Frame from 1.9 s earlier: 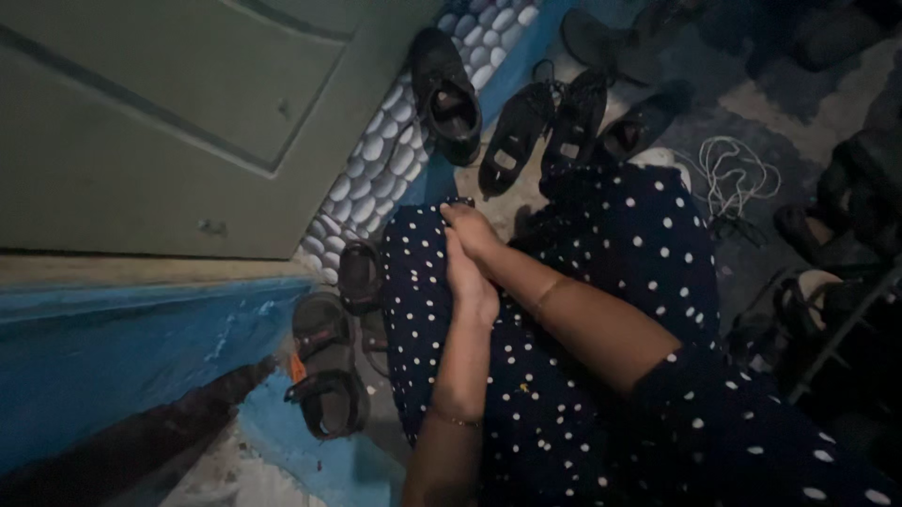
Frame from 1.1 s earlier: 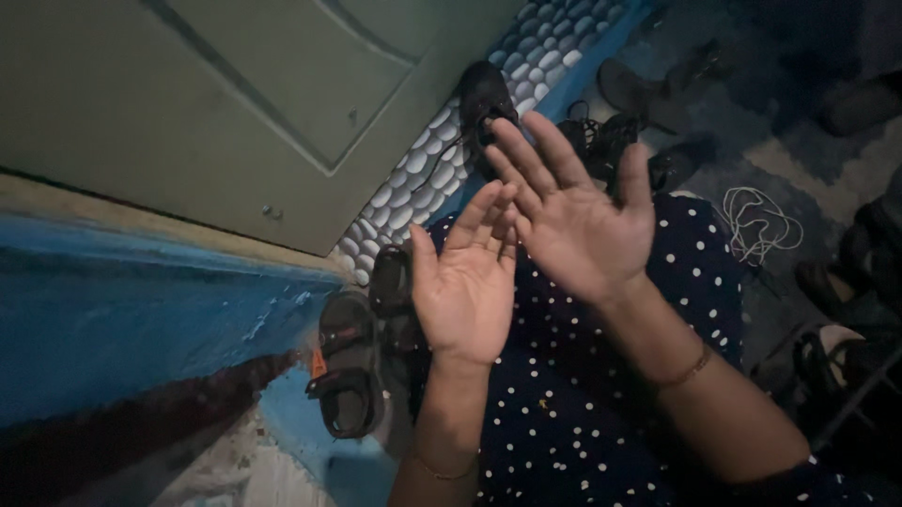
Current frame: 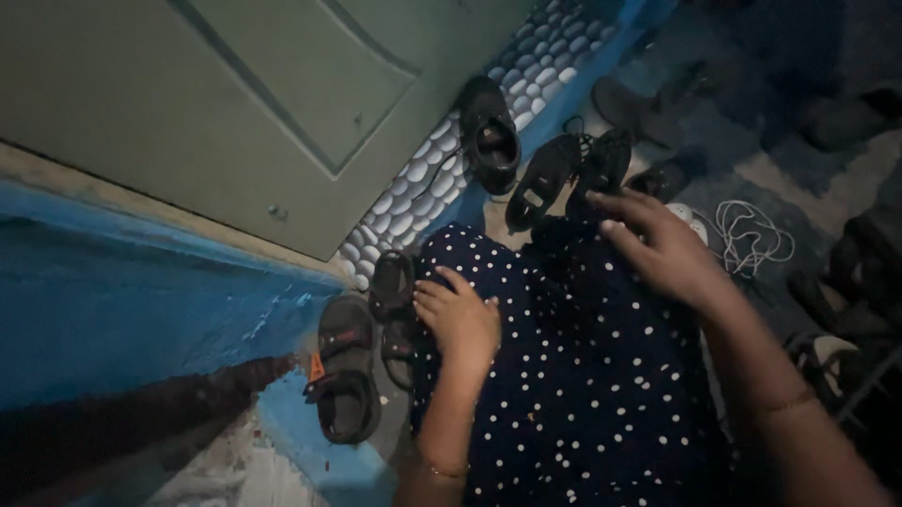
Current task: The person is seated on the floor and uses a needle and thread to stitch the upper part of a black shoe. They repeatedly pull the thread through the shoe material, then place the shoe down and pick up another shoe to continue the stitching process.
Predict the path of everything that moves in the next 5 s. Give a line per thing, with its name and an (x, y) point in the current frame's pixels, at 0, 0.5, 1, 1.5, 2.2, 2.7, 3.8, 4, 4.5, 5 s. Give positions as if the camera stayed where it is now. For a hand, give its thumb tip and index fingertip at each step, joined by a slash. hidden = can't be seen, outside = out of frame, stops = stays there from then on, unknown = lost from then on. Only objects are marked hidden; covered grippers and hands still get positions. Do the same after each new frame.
black lace-up shoe: (489, 134) (476, 93) (476, 101) (478, 109) (483, 100) (490, 113) (486, 113) stops
left hand: (491, 296)/(436, 265) (488, 126)/(481, 113) (467, 122)/(463, 117) (464, 116)/(458, 119) (472, 106)/(461, 86) (475, 86)/(464, 85) (464, 86)/(462, 87) (465, 86)/(462, 87) (460, 87)/(456, 88) (458, 86)/(453, 87)
right hand: (606, 227)/(598, 197) (534, 116)/(531, 110) (508, 119)/(502, 107) (501, 116)/(503, 105) (497, 63)/(478, 49) (472, 88)/(473, 83) (475, 100)/(468, 80) (477, 103)/(462, 87) (466, 101)/(470, 94) (473, 92)/(469, 80)

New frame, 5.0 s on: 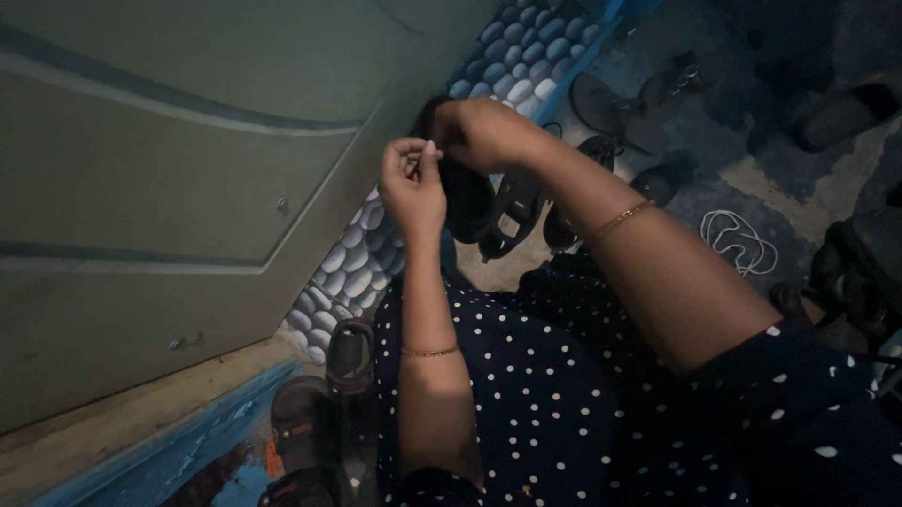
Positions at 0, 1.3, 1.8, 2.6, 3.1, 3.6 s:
left hand: (430, 145)/(424, 146) (431, 165)/(427, 153) (445, 170)/(440, 161) (439, 159)/(439, 159) (420, 167)/(418, 166) (424, 168)/(420, 169)
right hand: (449, 152)/(443, 135) (462, 143)/(456, 128) (484, 168)/(480, 152) (489, 150)/(489, 146) (507, 154)/(495, 148) (505, 162)/(497, 156)

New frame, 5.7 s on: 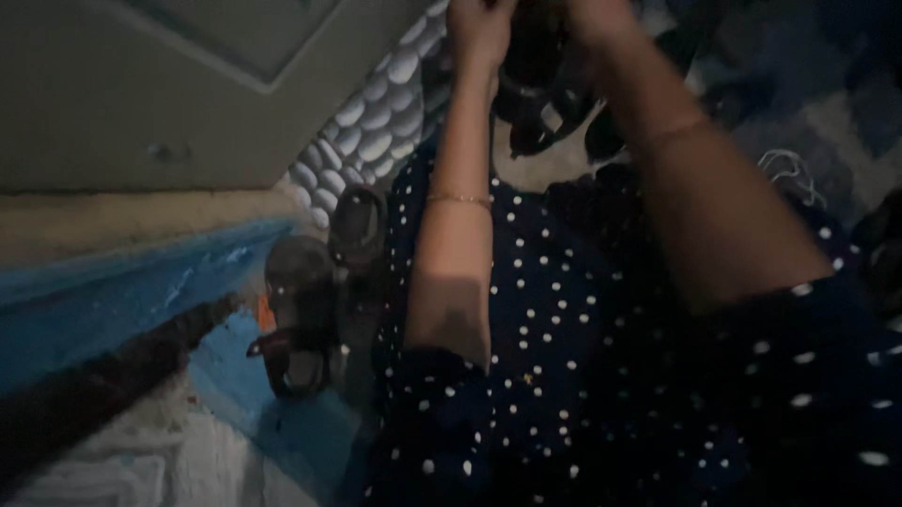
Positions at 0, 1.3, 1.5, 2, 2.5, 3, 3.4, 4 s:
black lace-up shoe: (533, 35) (521, 37) (524, 42) (520, 42) (519, 37) (510, 37) (523, 39) (529, 42)
left hand: outside (510, 5)/outside (519, 3)/outside (525, 4)/outside outside (506, 1)/outside (524, 10)/outside (523, 10)/outside
right hand: outside (532, 3)/outside (530, 5)/outside (535, 0)/outside (528, 6)/(531, 3) (520, 17)/(521, 9) (525, 13)/(539, 2) outside

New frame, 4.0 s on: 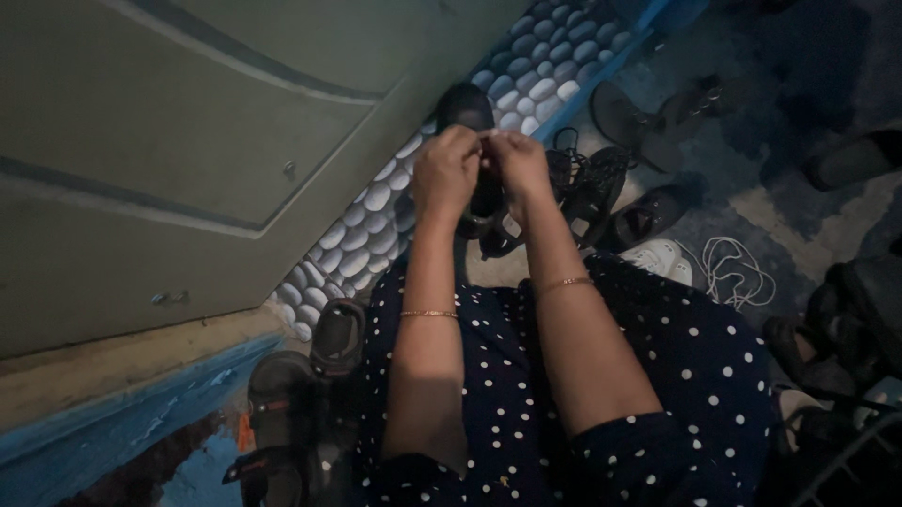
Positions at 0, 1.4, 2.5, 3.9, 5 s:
left hand: (473, 151)/(474, 144) (481, 160)/(466, 153) (471, 135)/(462, 137) (467, 131)/(457, 137) (464, 132)/(453, 138)
right hand: (490, 132)/(480, 138) (488, 124)/(495, 125) (494, 163)/(492, 146) (478, 144)/(476, 134) (476, 151)/(485, 138)

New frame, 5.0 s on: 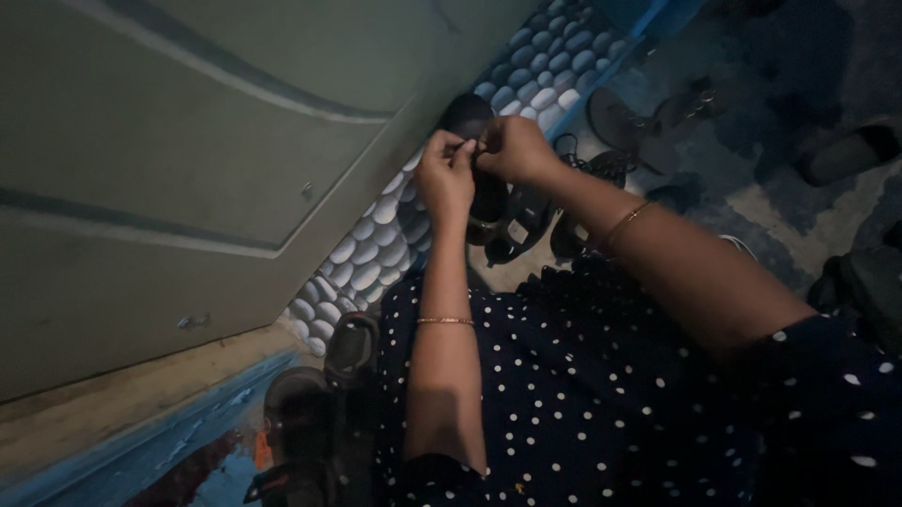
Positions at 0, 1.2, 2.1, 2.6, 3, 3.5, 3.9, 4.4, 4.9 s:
right hand: (482, 160)/(489, 147) (490, 157)/(490, 143) (491, 158)/(495, 147) (491, 160)/(491, 139) (481, 171)/(471, 147) (498, 173)/(484, 167) (501, 151)/(502, 140) (488, 162)/(490, 149) (495, 146)/(500, 134)

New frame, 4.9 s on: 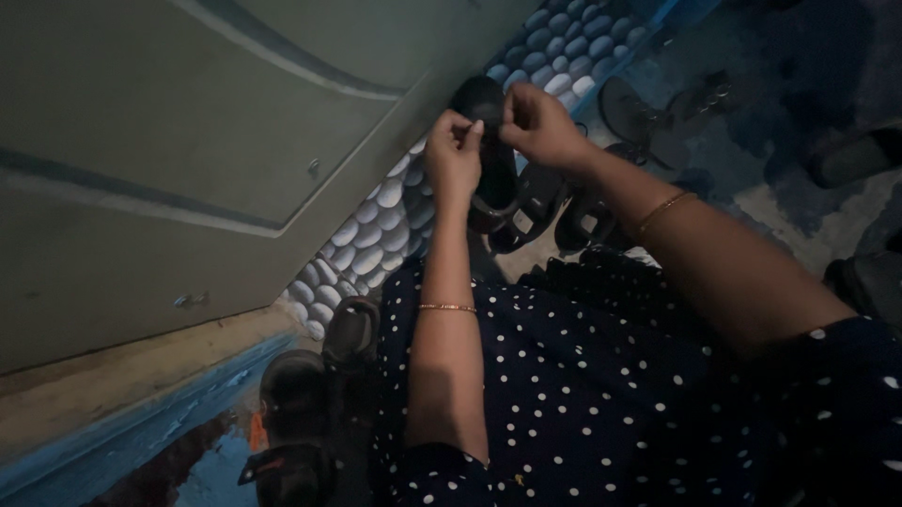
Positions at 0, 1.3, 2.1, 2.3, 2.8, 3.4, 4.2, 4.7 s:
right hand: (504, 134)/(509, 122) (522, 115)/(516, 109) (500, 128)/(499, 126) (499, 134)/(497, 134) (500, 163)/(493, 131) (495, 164)/(480, 125) (518, 115)/(519, 106) (501, 145)/(501, 136)

